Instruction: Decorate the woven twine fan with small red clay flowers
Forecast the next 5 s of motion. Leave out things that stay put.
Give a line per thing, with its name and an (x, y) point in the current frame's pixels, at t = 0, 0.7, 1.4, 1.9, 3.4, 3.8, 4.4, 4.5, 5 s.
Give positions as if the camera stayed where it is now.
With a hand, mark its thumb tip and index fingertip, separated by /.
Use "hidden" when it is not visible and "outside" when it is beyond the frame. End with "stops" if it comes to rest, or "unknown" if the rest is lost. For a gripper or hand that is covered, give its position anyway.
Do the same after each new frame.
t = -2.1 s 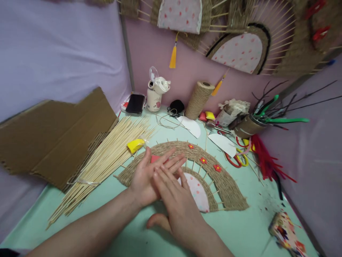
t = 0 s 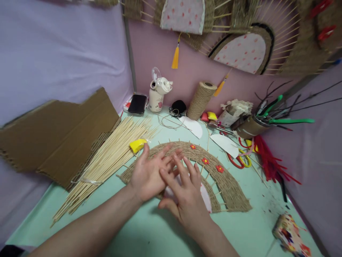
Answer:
left hand: (153, 145)/(174, 145) (155, 146)/(179, 149) (158, 148)/(178, 150) (156, 147)/(178, 149) (194, 189)/(197, 192) stops
right hand: (154, 205)/(158, 170) (154, 205)/(160, 168) (160, 205)/(163, 167) (169, 184)/(162, 174) (180, 147)/(179, 149) (183, 145)/(182, 146) (182, 147)/(182, 147) (181, 147)/(180, 149) (181, 147)/(179, 149)

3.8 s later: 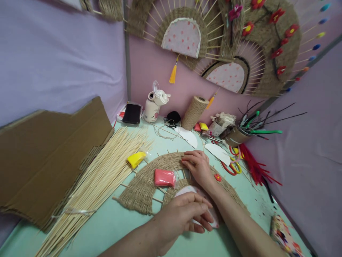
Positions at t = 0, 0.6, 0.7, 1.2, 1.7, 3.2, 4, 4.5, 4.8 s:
red clay packet in clear wrapper: (164, 178) (164, 178) (164, 178) (164, 178) (164, 178) (169, 178) (178, 179) (188, 185) (191, 190)
left hand: (211, 204)/(211, 207) (210, 205)/(211, 209) (211, 205)/(211, 209) (213, 206)/(211, 210) (212, 207)/(211, 210) (180, 178)/(175, 162) (182, 189)/(181, 171) (182, 191)/(187, 178) (185, 198)/(194, 180)
right hand: (185, 157)/(183, 158) (184, 158)/(182, 159) (182, 158)/(181, 160) (182, 158)/(179, 161) (188, 162)/(182, 160) (218, 175)/(208, 167) (210, 193)/(205, 188) (206, 188)/(202, 187) (204, 190)/(203, 198)

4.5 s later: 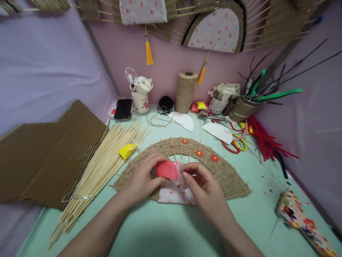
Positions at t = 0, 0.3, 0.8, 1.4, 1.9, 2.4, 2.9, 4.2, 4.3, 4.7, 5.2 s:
red clay packet in clear wrapper: (167, 171) (169, 175) (169, 175) (169, 176) (168, 177) (168, 174) (146, 162) stops
left hand: (164, 177)/(169, 164) (168, 182)/(176, 165) (169, 181)/(177, 168) (170, 179)/(178, 171) (172, 183)/(178, 174) (168, 177)/(174, 168) (172, 173)/(173, 178) (168, 166)/(166, 185) (174, 176)/(174, 179) (171, 173)/(178, 164) (153, 157)/(175, 157)
right hand: (184, 172)/(182, 171) (181, 174)/(182, 181) (184, 172)/(185, 181) (182, 177)/(175, 173) (179, 178)/(176, 179) (182, 175)/(180, 178) (178, 177)/(175, 179) (179, 179)/(172, 173) (181, 177)/(173, 173) (177, 178)/(170, 170) (168, 184)/(158, 176)

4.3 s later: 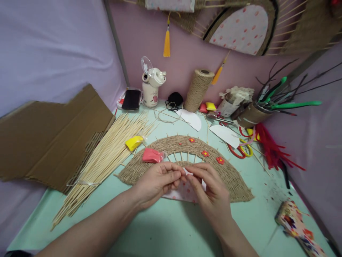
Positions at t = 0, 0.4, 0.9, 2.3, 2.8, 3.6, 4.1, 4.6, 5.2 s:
small red clay petal: hidden (179, 175) hidden hidden (164, 172) (165, 186) hidden hidden hidden
left hand: (186, 173)/(184, 175) (180, 169)/(187, 161) (162, 151)/(183, 155) (150, 144)/(176, 145) (153, 146)/(181, 148) (154, 148)/(180, 152) (155, 148)/(178, 152) (153, 145)/(178, 148) (158, 149)/(181, 155)
right hand: (191, 174)/(185, 169) (186, 175)/(181, 166) (176, 180)/(167, 171) (155, 212)/(153, 176) (167, 195)/(166, 167) (170, 185)/(165, 184) (170, 187)/(161, 177) (166, 195)/(161, 173) (172, 184)/(165, 183)

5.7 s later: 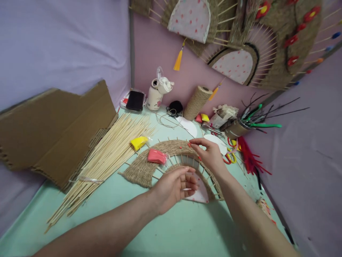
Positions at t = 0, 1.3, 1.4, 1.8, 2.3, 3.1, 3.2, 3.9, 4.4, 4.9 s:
red clay packet in clear wrapper: (157, 156) (157, 156) (157, 156) (157, 156) (157, 156) (157, 156) (157, 156) (162, 157) (164, 156) (177, 167)
small red clay petal: (189, 145) hidden hidden (182, 147) hidden hidden hidden (181, 146) stops
left hand: (189, 167)/(194, 171) (193, 172)/(196, 173) (192, 173)/(195, 174) (193, 173)/(196, 174) (193, 173)/(197, 175) (193, 173)/(196, 174) (193, 173)/(197, 174) (171, 161)/(173, 146) (167, 160)/(171, 151) (175, 166)/(183, 162)
right hand: (192, 143)/(190, 143) (181, 144)/(180, 147) (181, 144)/(180, 147) (185, 142)/(180, 144) (184, 149)/(179, 145) (184, 149)/(179, 147) (184, 149)/(179, 147) (203, 156)/(199, 147) (201, 169)/(196, 164) (202, 170)/(199, 167)

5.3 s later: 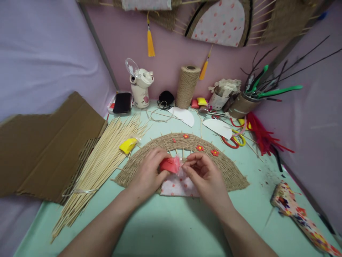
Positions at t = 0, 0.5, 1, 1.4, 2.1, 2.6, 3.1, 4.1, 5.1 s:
red clay packet in clear wrapper: (170, 165) (172, 167) (173, 168) (170, 165) (169, 165) (165, 162) (141, 151) stops
small red clay petal: hidden hidden hidden hidden hidden hidden (179, 164) (167, 164) (165, 177)
left hand: (163, 168)/(171, 162) (170, 168)/(178, 159) (172, 167)/(178, 159) (170, 164)/(175, 157) (170, 165)/(174, 158) (164, 161)/(169, 154) (176, 166)/(176, 165) (172, 160)/(172, 156) (154, 148)/(175, 150)
right hand: (185, 165)/(188, 161) (180, 168)/(182, 164) (186, 169)/(184, 174) (182, 167)/(178, 163) (178, 168)/(176, 166) (179, 168)/(180, 173) (181, 166)/(180, 168) (185, 167)/(178, 163) (172, 176)/(165, 173)

